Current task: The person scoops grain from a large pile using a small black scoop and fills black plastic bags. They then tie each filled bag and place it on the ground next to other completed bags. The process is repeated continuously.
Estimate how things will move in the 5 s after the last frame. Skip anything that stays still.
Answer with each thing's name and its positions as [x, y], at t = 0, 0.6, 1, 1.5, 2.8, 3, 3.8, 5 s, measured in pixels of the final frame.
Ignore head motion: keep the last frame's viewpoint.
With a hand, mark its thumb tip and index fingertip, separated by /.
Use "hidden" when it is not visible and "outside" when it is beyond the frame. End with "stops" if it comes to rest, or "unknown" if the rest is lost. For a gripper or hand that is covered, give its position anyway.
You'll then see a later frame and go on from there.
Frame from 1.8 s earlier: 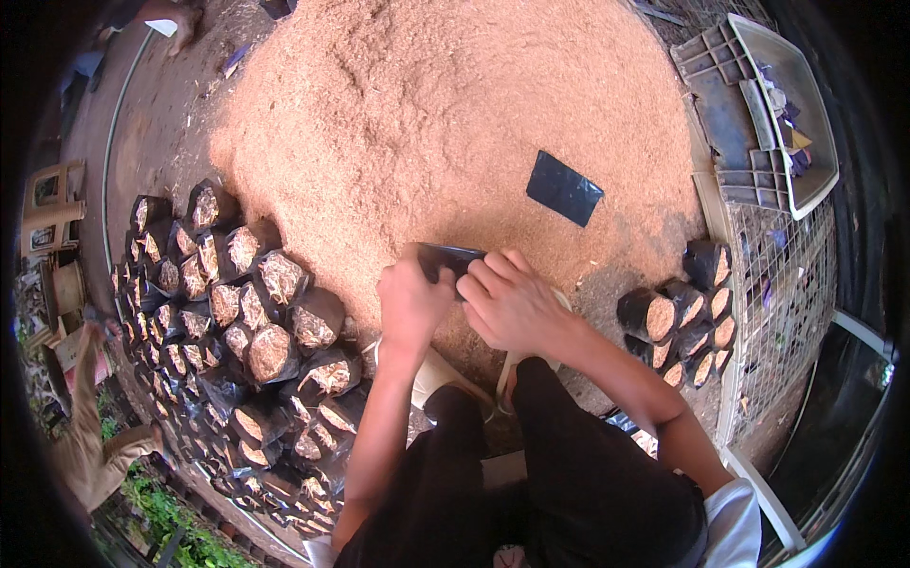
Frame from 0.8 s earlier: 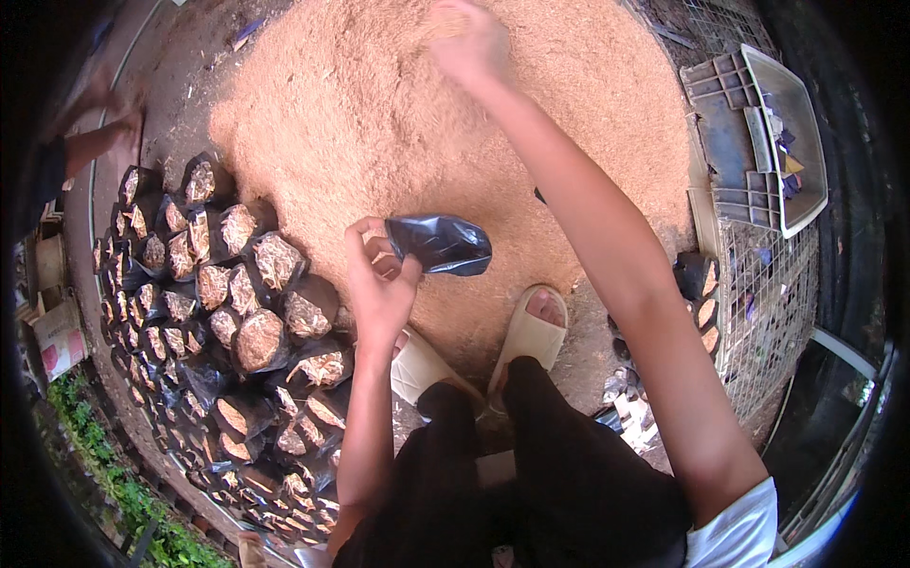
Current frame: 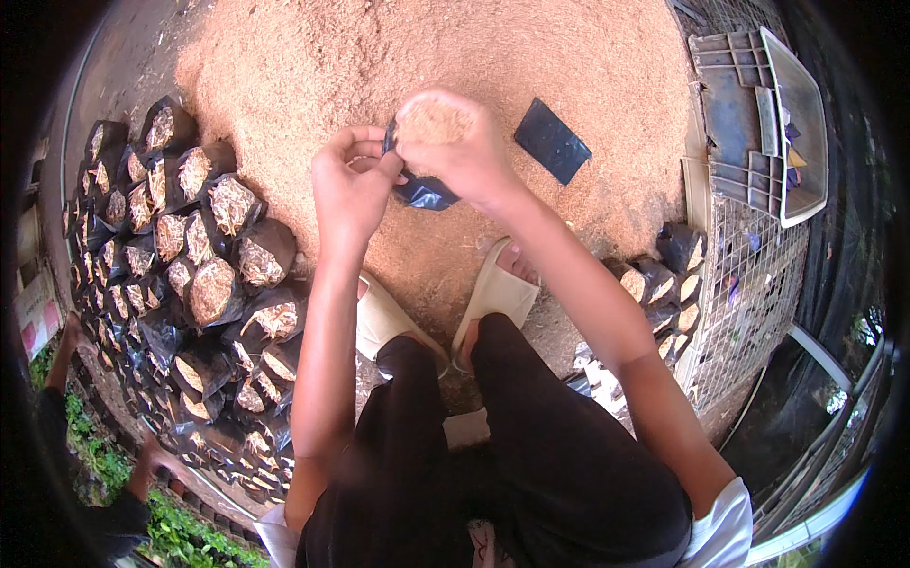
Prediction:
black plastic bag: [422, 182] [408, 155] [431, 163] [438, 164] [413, 160] [413, 164] [427, 176] [440, 175]
left hand: [392, 154]/[389, 135] [401, 167]/[397, 158] [401, 176]/[371, 157] [407, 160]/[400, 150] [366, 157]/[358, 157] [381, 176]/[363, 163] [384, 181]/[371, 159] [399, 171]/[388, 149]
right hand: [399, 144]/[398, 117] [415, 172]/[412, 154] [388, 65]/[400, 32] [502, 31]/[490, 25] [447, 143]/[462, 145] [443, 140]/[458, 150] [474, 166]/[475, 152] [456, 75]/[459, 51]

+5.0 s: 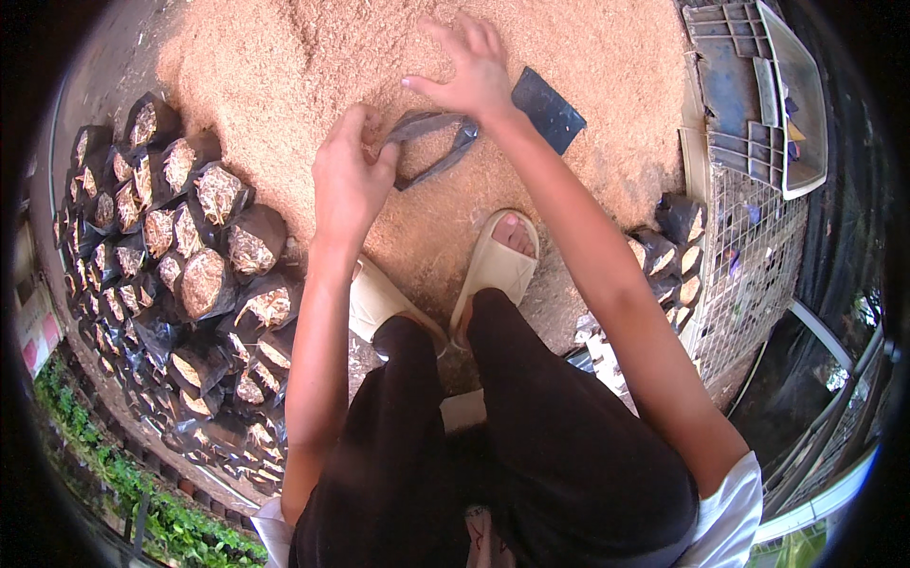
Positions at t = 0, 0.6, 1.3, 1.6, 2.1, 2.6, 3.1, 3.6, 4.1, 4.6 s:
black plastic bag: [431, 148] [434, 147] [403, 153] [414, 145] [416, 149] [424, 156] [426, 154] [433, 154] stops
left hand: [388, 146]/[376, 124] [391, 143]/[381, 129] [380, 120]/[373, 113] [379, 155]/[367, 146] [367, 158]/[362, 136] [380, 159]/[381, 139] [372, 153]/[381, 125] [418, 102]/[400, 109] [389, 157]/[379, 171] [387, 157]/[378, 168]
right hand: [443, 47]/[445, 22] [527, 45]/[513, 31] [412, 120]/[395, 113] [467, 146]/[442, 136] [463, 170]/[450, 156] [468, 183]/[454, 175] [465, 184]/[467, 178] [426, 61]/[440, 27] [491, 59]/[485, 49] [426, 35]/[435, 4]

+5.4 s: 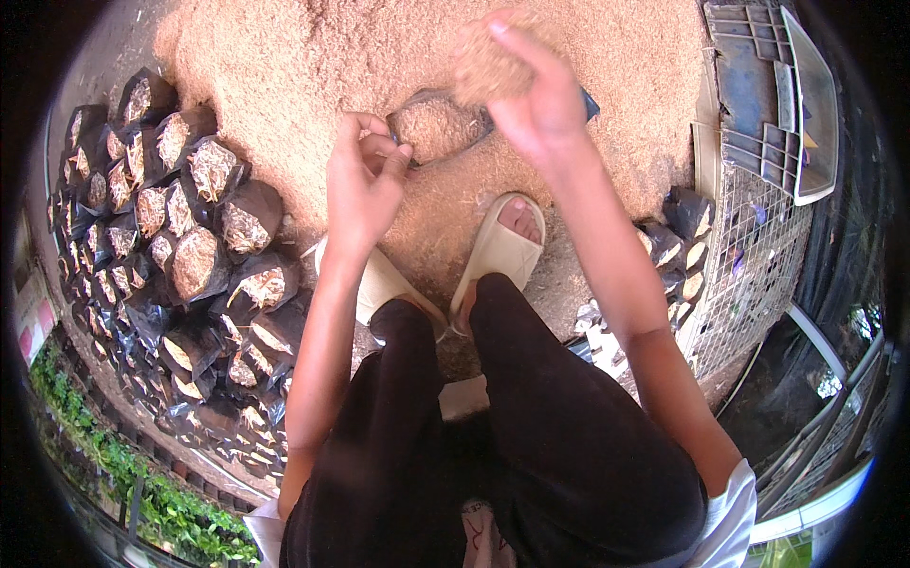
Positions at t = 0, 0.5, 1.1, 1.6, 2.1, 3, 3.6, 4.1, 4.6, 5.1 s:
black plastic bag: [438, 128] [440, 125] [438, 127] [438, 127] [461, 162] [559, 282] [568, 265] [560, 248] [565, 251] [609, 253]
left hand: [407, 149]/[386, 132] [395, 147]/[376, 132] [381, 134]/[380, 109] [397, 129]/[389, 121] [423, 156]/[419, 169] [550, 255]/[552, 254] [541, 241]/[544, 235] [465, 225]/[458, 220] [470, 245]/[462, 237] [458, 277]/[449, 267]
right hand: [501, 26]/[478, 17] [452, 9]/outside [470, 61]/[465, 47] [469, 83]/[471, 78] [506, 144]/[511, 147] [582, 307]/[572, 311] [584, 291]/[578, 291] [571, 278]/[569, 272] [575, 277]/[575, 279] [550, 153]/[569, 134]

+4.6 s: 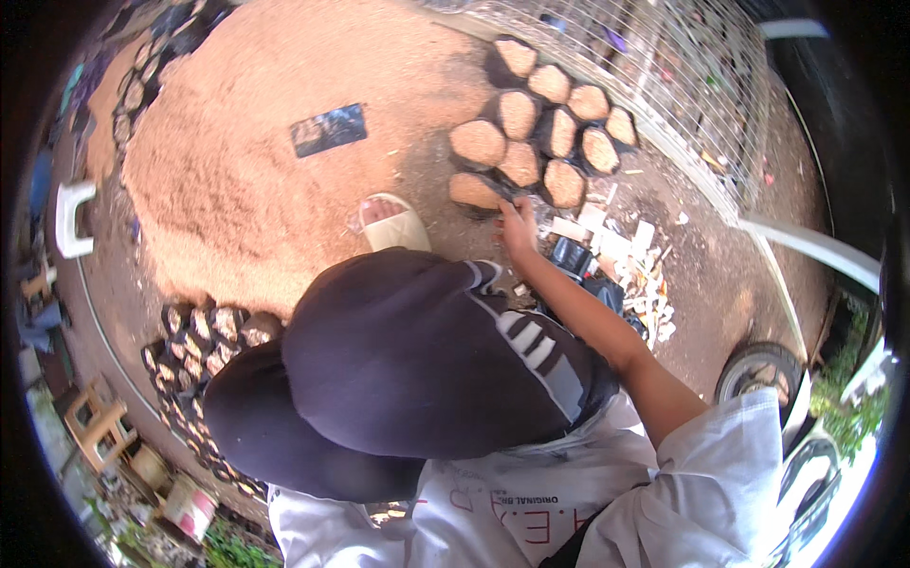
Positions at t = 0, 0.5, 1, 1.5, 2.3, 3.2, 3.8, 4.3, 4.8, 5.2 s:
black plastic bag: [476, 193] [453, 168] hidden hidden hidden hidden hidden hidden hidden hidden
black plastic bag: [328, 129] [328, 129] [293, 139] [121, 206] [138, 233] [161, 234] [178, 184] [183, 243] [195, 239] [213, 220]
black plastic bag: hidden hidden hidden hidden hidden [224, 138] [329, 261] stops
left hand: [356, 259]/[352, 259] [375, 283]/[368, 282] [308, 274]/[303, 271] [85, 210]/[115, 198] [112, 241]/[127, 222] [136, 261]/[146, 254] [174, 232]/[197, 212] [178, 244]/[181, 255] [188, 254]/[197, 248] [193, 237]/[184, 247]
right hand: [497, 202]/[507, 203] [339, 169]/[341, 146] [275, 118]/[281, 120] [111, 193]/[121, 193] [168, 269]/[177, 256] [234, 153]/[227, 163] [197, 152]/[183, 176] [175, 243]/[192, 233] [181, 262]/[189, 248] [214, 208]/[229, 209]

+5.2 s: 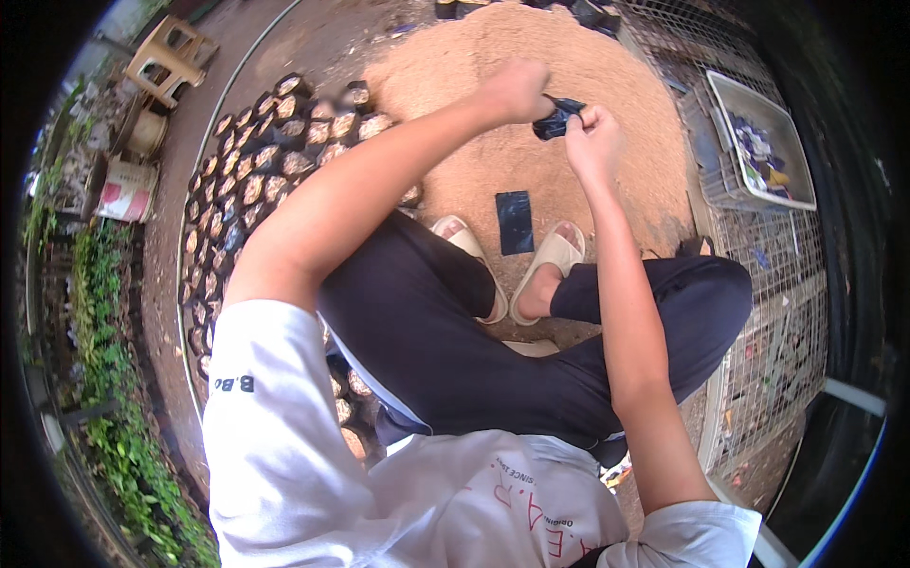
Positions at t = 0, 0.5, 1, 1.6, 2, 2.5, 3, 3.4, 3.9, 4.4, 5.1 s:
black plastic bag: [559, 118] [555, 122] [532, 148] [549, 130] [560, 118] [574, 103] [559, 118] [590, 83] [561, 91] [533, 158] [538, 135]
left hand: [547, 106]/[531, 97] [533, 105]/[539, 95] [530, 115]/[533, 107] [529, 112]/[528, 102] [543, 87]/[538, 76] [558, 71]/[544, 66] [563, 93]/[552, 86] [581, 112]/[566, 102] [531, 92]/[523, 87] [516, 146]/[509, 147] [507, 139]/[507, 136]
right hand: [570, 117]/[577, 130] [576, 136]/[589, 128] [549, 103]/[559, 83] [507, 93]/[509, 86] [524, 67]/[545, 52] [592, 77]/[573, 73] [551, 106]/[549, 115] [583, 87]/[589, 89] [532, 116]/[545, 115] [598, 63]/[623, 37] [588, 90]/[576, 87]

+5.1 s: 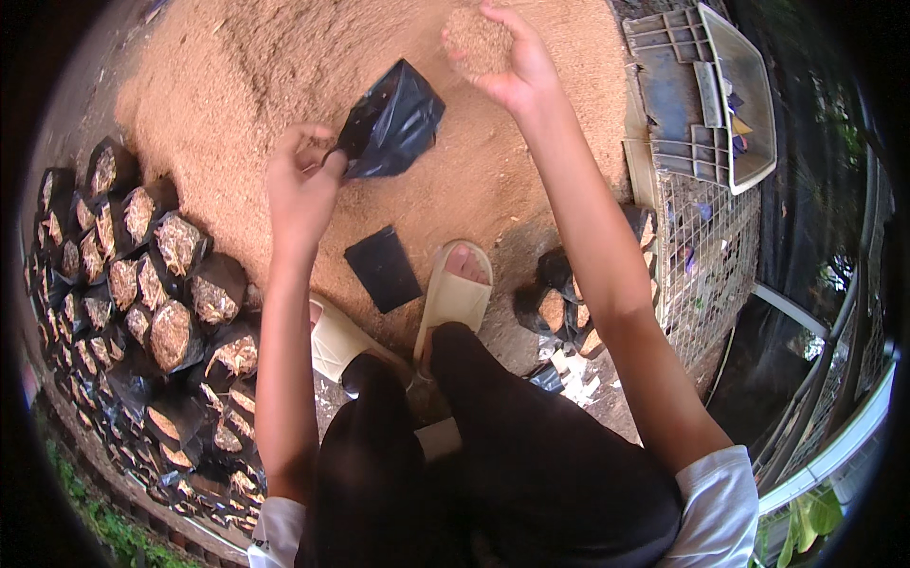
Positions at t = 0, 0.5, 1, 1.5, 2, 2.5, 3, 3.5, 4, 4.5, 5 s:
black plastic bag: [391, 124] [397, 112] [384, 125] [390, 114] [398, 118] [390, 130] [356, 149] [387, 158] [387, 143] [387, 142] [379, 153]
left hand: [335, 151]/[334, 146] [369, 121]/[353, 145] [364, 120]/[360, 140] [350, 128]/[337, 144] [364, 151]/[347, 138] [354, 174]/[337, 167] [340, 206]/[333, 204] [363, 183]/[353, 179] [352, 167]/[347, 173] stops
right hand: [483, 13]/[458, 8] [464, 34]/[443, 20] [385, 77]/[389, 77] [453, 47]/[457, 29] [530, 13]/[529, 11] [551, 19]/[552, 28] [591, 378]/[585, 369] [537, 98]/[549, 67] [440, 51]/[450, 31] [449, 34]/[428, 20] [385, 108]/[379, 112]

